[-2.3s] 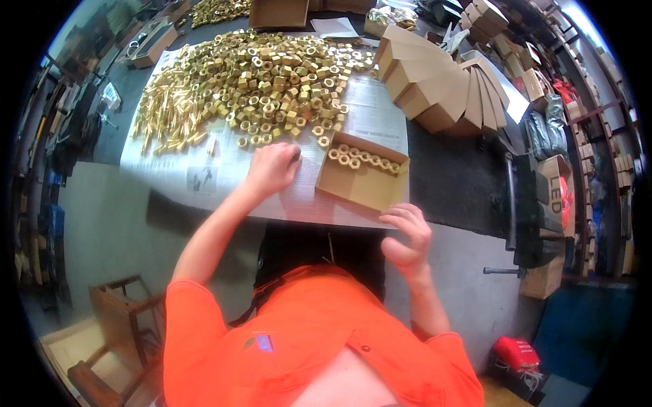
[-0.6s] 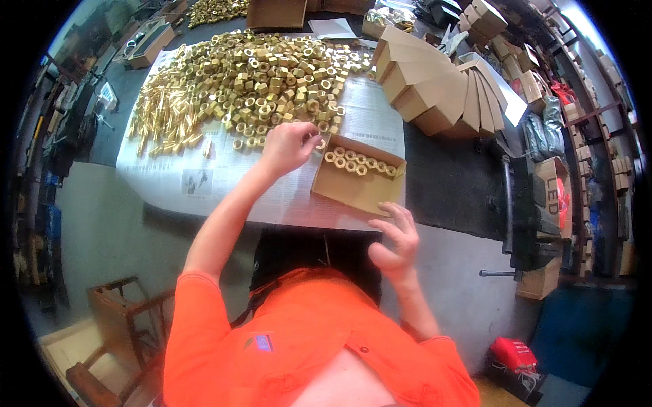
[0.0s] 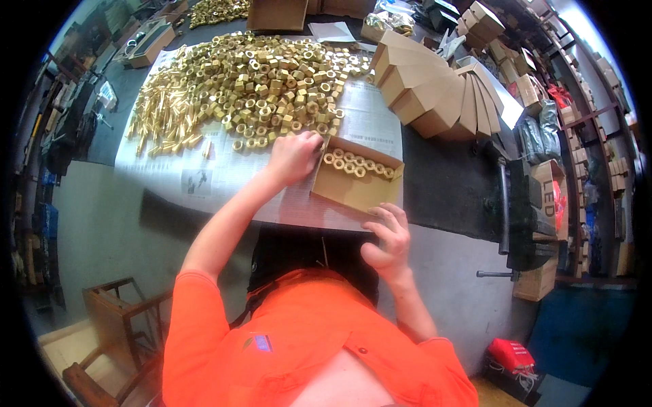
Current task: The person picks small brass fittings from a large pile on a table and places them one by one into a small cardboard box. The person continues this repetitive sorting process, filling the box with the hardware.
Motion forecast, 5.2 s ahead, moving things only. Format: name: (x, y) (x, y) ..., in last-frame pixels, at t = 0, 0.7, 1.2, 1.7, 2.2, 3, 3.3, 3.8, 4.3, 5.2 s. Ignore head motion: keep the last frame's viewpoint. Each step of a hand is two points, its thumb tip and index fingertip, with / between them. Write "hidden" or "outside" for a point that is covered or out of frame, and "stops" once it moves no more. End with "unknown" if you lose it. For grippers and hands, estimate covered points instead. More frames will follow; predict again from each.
brass hex nut: (319, 144) (367, 176) stops
brass hex nut: hidden hidden hidden (303, 140) (306, 133) (382, 178) stops
brass hex nut: hidden hidden hidden hidden hidden hidden hidden hidden (324, 117) (385, 189)
left hand: (314, 153)/(314, 145) (357, 179)/(355, 173) (362, 184)/(362, 178) (306, 141)/(304, 134) (306, 138)/(301, 133) (370, 187)/(369, 183) (355, 152)/(354, 146) (330, 121)/(322, 114) (321, 121)/(315, 118) (369, 192)/(377, 187)

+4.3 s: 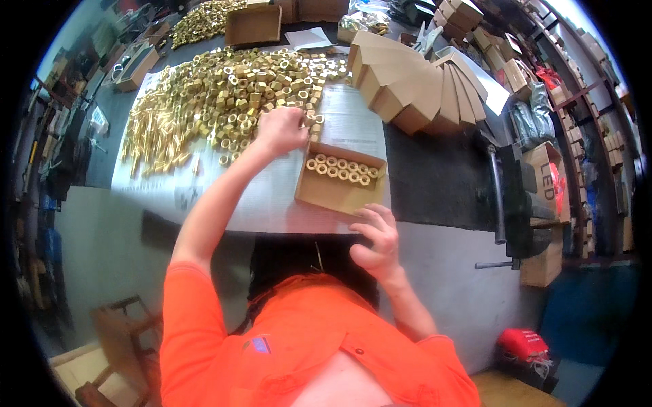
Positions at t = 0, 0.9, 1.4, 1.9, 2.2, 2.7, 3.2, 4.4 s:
brass hex nut: (305, 124) (372, 190) stops
brass hex nut: hidden hidden hidden (305, 137) (303, 150) (321, 156) (362, 187) (359, 188)
left hand: (303, 129)/(297, 126) (357, 194)/(365, 188) (315, 137)/(312, 131) (301, 143)/(299, 137) (294, 159)/(294, 155) (314, 164)/(316, 157) (354, 191)/(352, 187) (284, 154)/(274, 147)

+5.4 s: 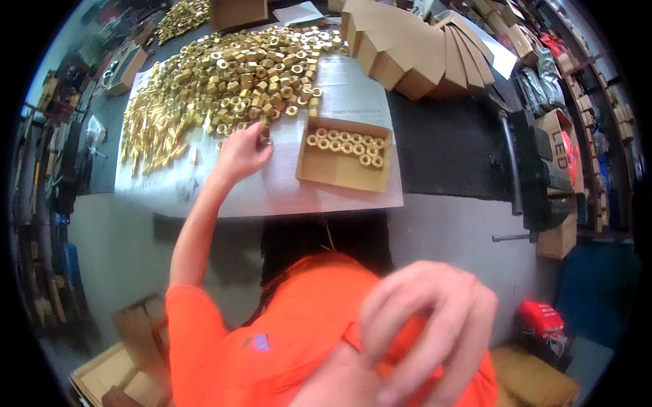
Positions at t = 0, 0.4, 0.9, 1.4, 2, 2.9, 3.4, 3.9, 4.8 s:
brass hex nut: (265, 139) (265, 143) (276, 142) (274, 137) (358, 160) stops
brass hex nut: hidden hidden hidden hidden hidden hidden (296, 109) (298, 107) (346, 154)
left hand: (271, 146)/(265, 136) (267, 150)/(269, 137) (268, 150)/(275, 140) (277, 142)/(275, 137) (352, 163)/(350, 161) (353, 163)/(352, 160) (303, 109)/(299, 103) (299, 114)/(292, 112) (345, 160)/(337, 160)
right hand: (453, 363)/(404, 390) (382, 233)/(369, 207) (385, 226)/(376, 202) (387, 220)/(381, 199) (383, 220)/(378, 198) stops

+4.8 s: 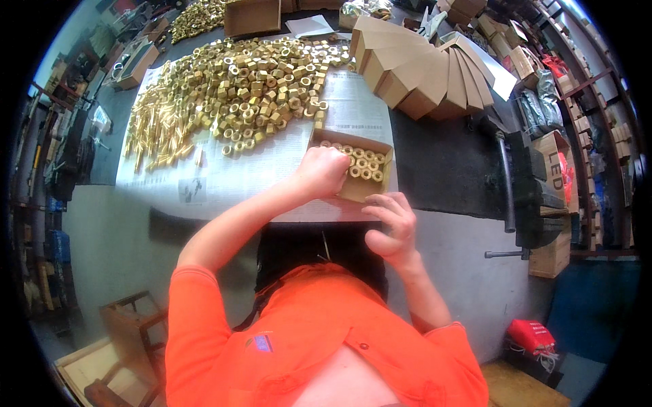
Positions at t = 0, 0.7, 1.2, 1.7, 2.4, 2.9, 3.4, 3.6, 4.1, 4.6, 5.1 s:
brass hex nut: hidden hidden hidden (305, 111) (277, 150) (294, 145) (336, 166) stops
left hand: (344, 174)/(336, 173) (329, 140)/(327, 135) (327, 119)/(315, 117) (304, 116)/(298, 115) (281, 154)/(273, 152) (293, 152)/(291, 148) (323, 172)/(324, 169) (322, 172)/(323, 170) (325, 171)/(324, 169) (329, 172)/(326, 169) (323, 117)/(322, 110)

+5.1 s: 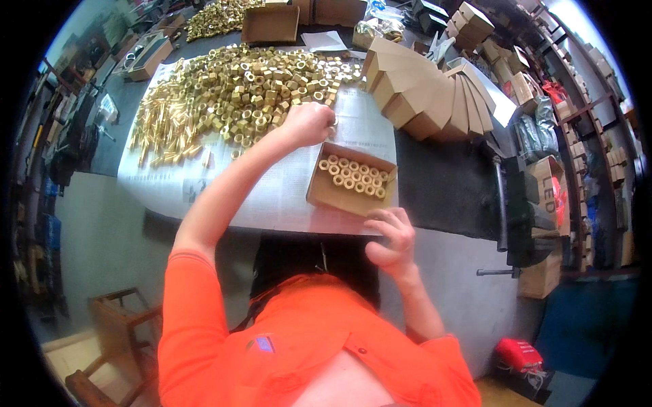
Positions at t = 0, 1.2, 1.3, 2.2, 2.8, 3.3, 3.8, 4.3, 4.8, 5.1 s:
brass hex nut: (331, 130) (289, 169) (289, 170) (332, 167) (330, 172) stops
brass hex nut: hidden hidden hidden hidden hidden hidden (335, 120) (315, 124) (321, 181) (322, 186)
left hand: (331, 132)/(331, 125) (290, 172)/(284, 165) (290, 172)/(284, 166) (326, 181)/(322, 179) (321, 185)/(323, 182) (324, 153)/(325, 150) (323, 126)/(324, 123) (316, 130)/(311, 125) (318, 188)/(318, 181) (318, 189)/(316, 185)
right hand: (377, 241)/(372, 225) (376, 241)/(373, 225) (376, 241)/(373, 225) (376, 241)/(373, 225) (374, 241)/(371, 225) (376, 242)/(372, 226) (377, 241)/(373, 227) (376, 242)/(374, 226) (378, 235)/(375, 218) (348, 218)/(334, 198)

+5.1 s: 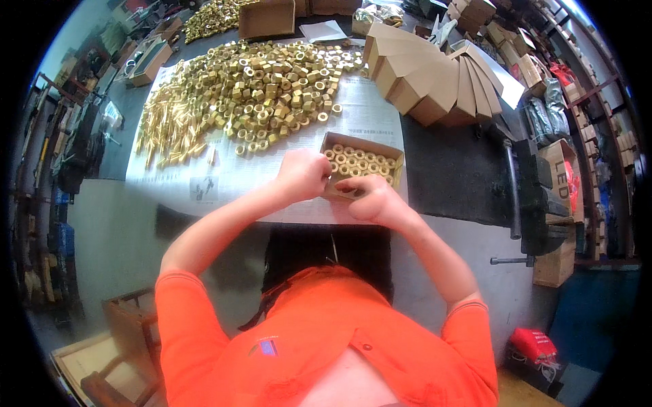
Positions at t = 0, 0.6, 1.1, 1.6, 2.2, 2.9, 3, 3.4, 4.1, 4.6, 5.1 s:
brass hex nut: hidden hidden hidden hidden hidden (258, 148) (262, 150) (265, 146) (339, 178) (336, 179) (334, 176)
left hand: (324, 180)/(322, 176) (322, 183)/(321, 179) (321, 180)/(320, 178) (320, 181)/(319, 181) (311, 165)/(314, 158) (263, 154)/(258, 145) (268, 153)/(262, 148) (266, 151)/(261, 148) (329, 185)/(330, 182) (330, 182)/(331, 178) (277, 145)/(266, 139)
right hand: (355, 208)/(341, 189) (348, 208)/(329, 194) (343, 211)/(324, 190) (342, 211)/(330, 194) (342, 212)/(328, 190) (350, 216)/(336, 186) (354, 217)/(340, 188) (387, 224)/(377, 199) (403, 230)/(395, 208) (392, 232)/(383, 210) (389, 232)/(380, 211)

